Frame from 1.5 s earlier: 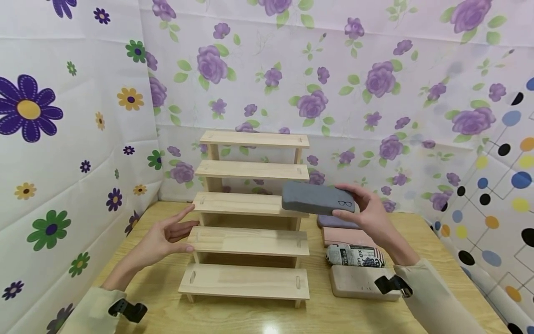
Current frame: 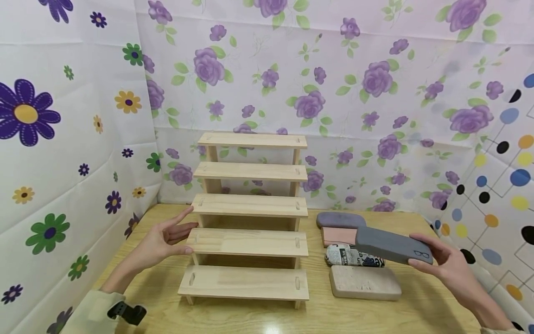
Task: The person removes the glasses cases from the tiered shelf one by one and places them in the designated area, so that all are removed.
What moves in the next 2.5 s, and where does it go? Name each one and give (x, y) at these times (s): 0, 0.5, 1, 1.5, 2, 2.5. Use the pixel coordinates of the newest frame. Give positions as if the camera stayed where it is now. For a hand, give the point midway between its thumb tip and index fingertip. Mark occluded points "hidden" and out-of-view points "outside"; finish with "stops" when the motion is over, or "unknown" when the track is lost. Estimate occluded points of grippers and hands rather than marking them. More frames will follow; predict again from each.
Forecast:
dark blue-gray glasses case: (393, 246) (414, 256) (424, 263) (424, 265) stops
right hand: (403, 243) (420, 252) (432, 258) (429, 262) (427, 268) (427, 269)

